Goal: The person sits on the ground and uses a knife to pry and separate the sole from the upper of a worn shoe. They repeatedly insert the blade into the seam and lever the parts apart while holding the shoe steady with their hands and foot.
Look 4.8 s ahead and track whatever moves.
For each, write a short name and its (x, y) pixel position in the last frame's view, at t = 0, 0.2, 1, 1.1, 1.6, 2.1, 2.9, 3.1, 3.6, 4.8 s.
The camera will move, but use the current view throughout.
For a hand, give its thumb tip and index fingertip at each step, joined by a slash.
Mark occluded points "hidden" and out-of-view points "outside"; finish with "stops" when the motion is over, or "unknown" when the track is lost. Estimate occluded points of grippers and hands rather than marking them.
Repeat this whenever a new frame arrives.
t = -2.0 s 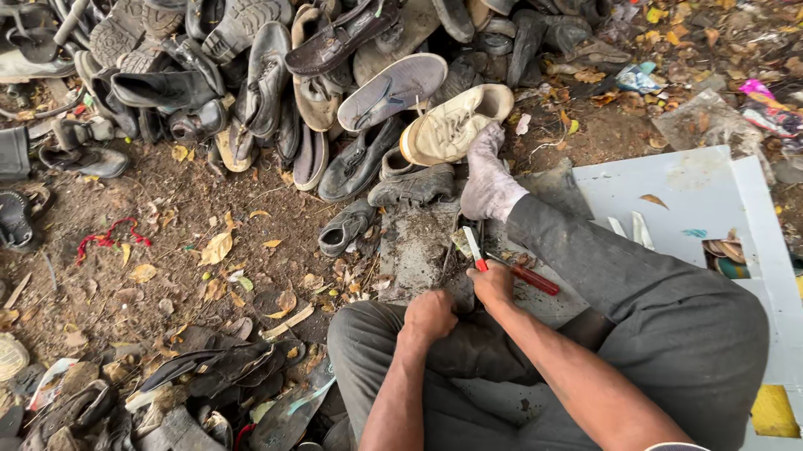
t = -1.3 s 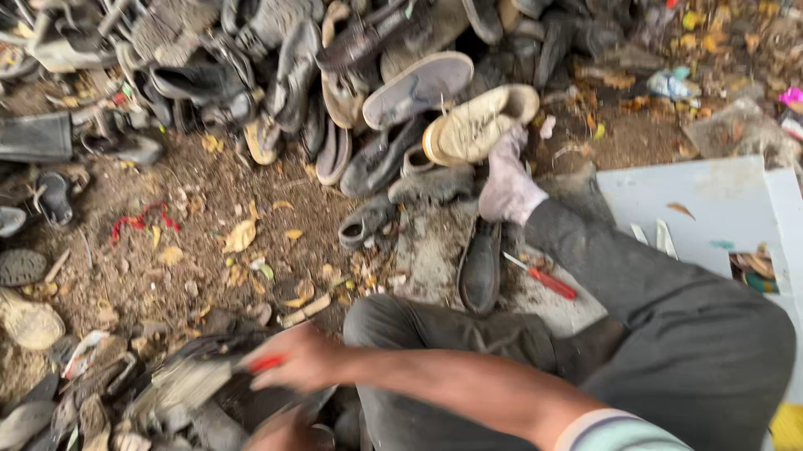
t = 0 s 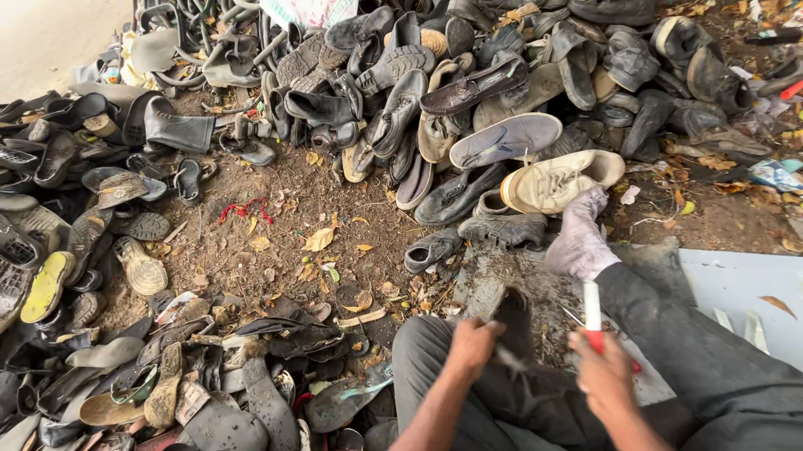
red-handled knife: (592, 319) (616, 330) (555, 332) (552, 334) (537, 327) (561, 318) (566, 321) (563, 319) (567, 314) hidden
black shoe sole: (512, 326) (411, 293) hidden hidden hidden hidden hidden hidden hidden hidden
small dark grey shoe: (433, 249) (433, 249) (433, 249) (433, 249) (438, 237) (502, 295) (490, 285) (457, 272) (481, 272) (520, 287)
left hand: (498, 324)/(499, 328) (365, 300)/(386, 299) (490, 276)/(469, 252) (475, 264)/(461, 248) (438, 247)/(424, 233) (503, 316)/(504, 304) (482, 299)/(476, 303) (467, 295)/(459, 296) (482, 298)/(477, 293) (516, 307)/(516, 305)
right hand: (576, 338)/(580, 335) (599, 349)/(598, 343) (553, 351)/(553, 349) (550, 355)/(550, 350) (538, 349)/(538, 343) (559, 334)/(554, 340) (564, 340)/(557, 340) (565, 338)/(557, 335) (570, 337)/(560, 337) (533, 310)/(533, 308)

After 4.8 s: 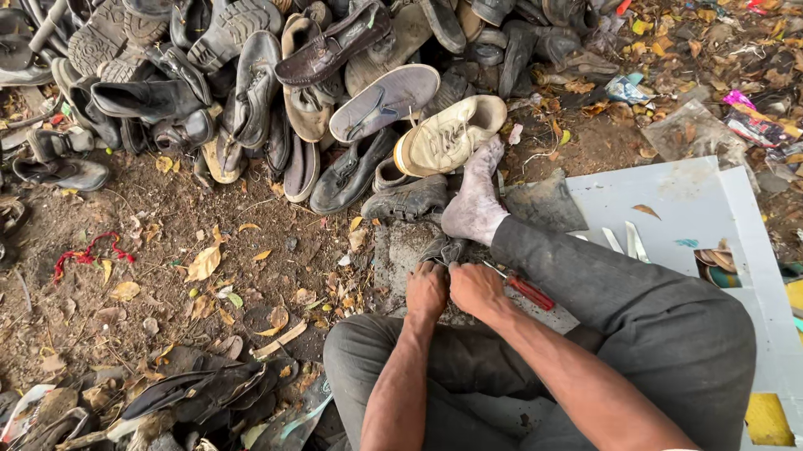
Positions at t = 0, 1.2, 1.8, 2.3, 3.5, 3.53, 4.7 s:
red-handled knife: hidden (465, 297) (482, 311) hidden hidden hidden (495, 305)
small dark grey shoe: (442, 254) (450, 258) (468, 273) (470, 262) (483, 266) (485, 266) (496, 264)
left hand: (443, 274)/(443, 272) (449, 272)/(448, 271) (480, 282)/(470, 269) (491, 280)/(482, 276) (488, 263)/(488, 266) (487, 262)/(487, 265) (481, 264)/(484, 265)
right hand: (460, 275)/(459, 273) (465, 303)/(466, 306) (487, 316)/(480, 307) (491, 304)/(484, 301) (495, 306)/(493, 300) (494, 307)/(493, 304) (495, 319)/(496, 322)

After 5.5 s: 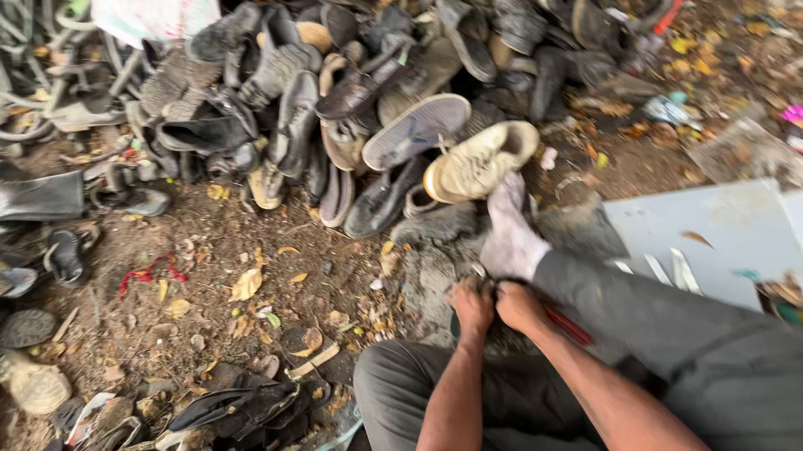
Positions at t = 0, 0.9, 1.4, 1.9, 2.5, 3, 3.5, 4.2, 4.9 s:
red-handled knife: hidden (490, 295) (503, 329) (520, 314) (511, 341) (506, 334) (512, 338) (520, 344) (507, 332)
small dark grey shoe: (483, 286) (474, 285) (472, 288) (483, 297) (475, 297) (484, 294) (483, 282) (497, 282) (500, 299)
left hand: (490, 280)/(481, 279) (482, 275)/(483, 277) (474, 272)/(473, 273) (477, 273)/(480, 277) (467, 271)/(469, 274) (459, 269)/(465, 265) (515, 306)/(475, 293) (508, 293)/(503, 312) (487, 294)/(489, 303)
right hand: (501, 292)/(501, 293) (495, 303)/(501, 311) (512, 347)/(516, 348) (524, 329)/(528, 329) (518, 353)/(523, 355) (508, 347)/(504, 354) (512, 350)/(511, 365) (520, 358)/(514, 361) (502, 337)/(497, 335)

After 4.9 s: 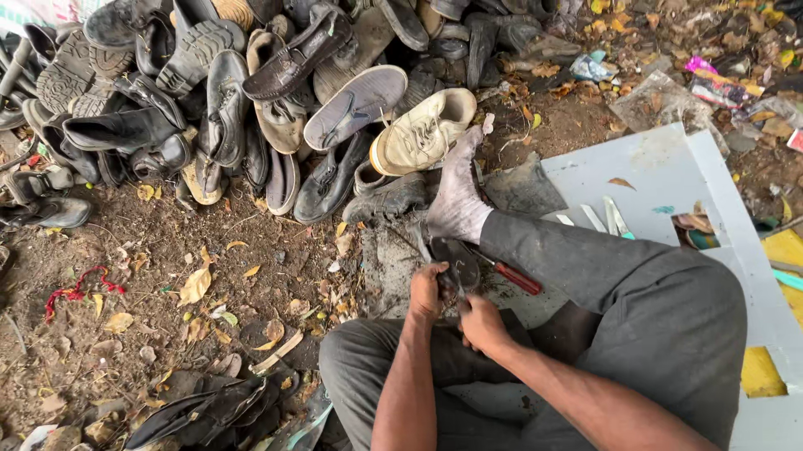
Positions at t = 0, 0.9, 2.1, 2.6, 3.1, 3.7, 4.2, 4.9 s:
red-handled knife: (463, 298) (426, 246) (484, 274) (466, 283) (468, 288) (464, 269) (476, 277) (436, 289)
small dark grey shoe: (454, 268) (418, 272) (425, 285) (419, 279) (380, 262) hidden hidden hidden
small brownish shoe sole: hidden hidden (446, 274) (446, 274) (446, 274) (446, 274) (446, 292) hidden
left hand: (442, 265)/(444, 273) (430, 260)/(426, 263) (412, 267)/(408, 266) (432, 263)/(415, 252) (379, 257)/(375, 260) (295, 415)/(298, 406) (440, 290)/(440, 286) (369, 222)/(349, 199)
right hand: (458, 304)/(455, 303) (445, 256)/(431, 244) (475, 301)/(469, 300) (476, 287)/(468, 275) (483, 302)/(474, 283) (457, 284)/(467, 278) (475, 296)/(482, 294) (448, 297)/(451, 301)

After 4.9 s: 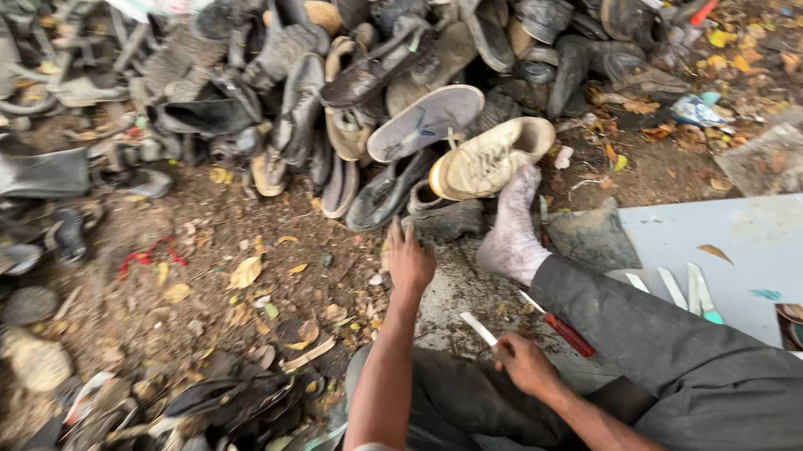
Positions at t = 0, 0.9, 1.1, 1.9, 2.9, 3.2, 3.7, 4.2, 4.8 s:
red-handled knife: (483, 333) (508, 325) (511, 343) (527, 316) (478, 316) (473, 312) (480, 315) (485, 317) (491, 350)
dusty grey strapped shoe: (447, 222) (449, 304) (453, 307) (488, 292) (481, 294) (480, 292) (485, 290) (483, 294) (488, 304)
left hand: (425, 249)/(407, 223) (430, 290)/(425, 276) (437, 299)/(444, 288) (467, 316)/(459, 306) (464, 323)/(462, 318) (465, 321)/(465, 319) (467, 322)/(465, 315) (471, 315)/(465, 307) (479, 313)/(469, 302)
right hand: (494, 345)/(497, 349) (513, 338)/(516, 337) (517, 351)/(520, 349) (536, 335)/(538, 330) (501, 335)/(502, 333) (493, 329)/(493, 327) (496, 338)/(495, 332) (489, 325)/(488, 331) (496, 358)/(491, 367)

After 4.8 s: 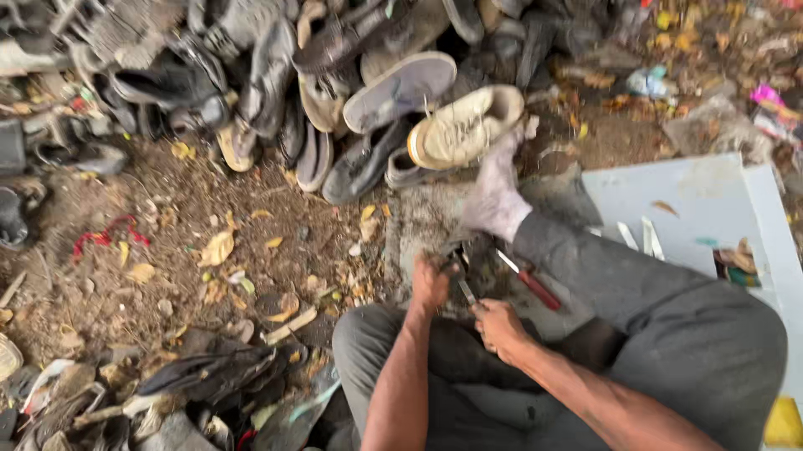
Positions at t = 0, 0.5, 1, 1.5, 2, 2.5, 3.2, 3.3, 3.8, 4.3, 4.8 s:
red-handled knife: (470, 297) (468, 314) (486, 322) (493, 316) (501, 310) (507, 304) (503, 298) (502, 298) (499, 294) (488, 284) (478, 275)
dusty grey strapped shoe: (464, 261) (463, 253) (477, 248) (495, 244) (495, 250) (501, 253) (500, 262) (502, 262) (500, 248) (459, 254) (458, 259)
left hand: (458, 264)/(448, 257) (463, 268)/(453, 262) (499, 285)/(486, 277) (516, 266)/(499, 268) (516, 260)/(506, 263) (510, 255)/(504, 265) (503, 240)/(505, 238) (513, 246)/(512, 241) (486, 276)/(487, 267) (481, 258)/(466, 257) (467, 249)/(456, 255)
right hand: (476, 304)/(471, 311) (471, 317)/(473, 326) (490, 323)/(485, 329) (519, 313)/(520, 312) (495, 325)/(495, 326) (506, 316)/(504, 326) (486, 303)/(483, 307) (487, 305)/(479, 315) (500, 295)/(496, 300) (485, 274)/(488, 271) (479, 283)/(483, 283)

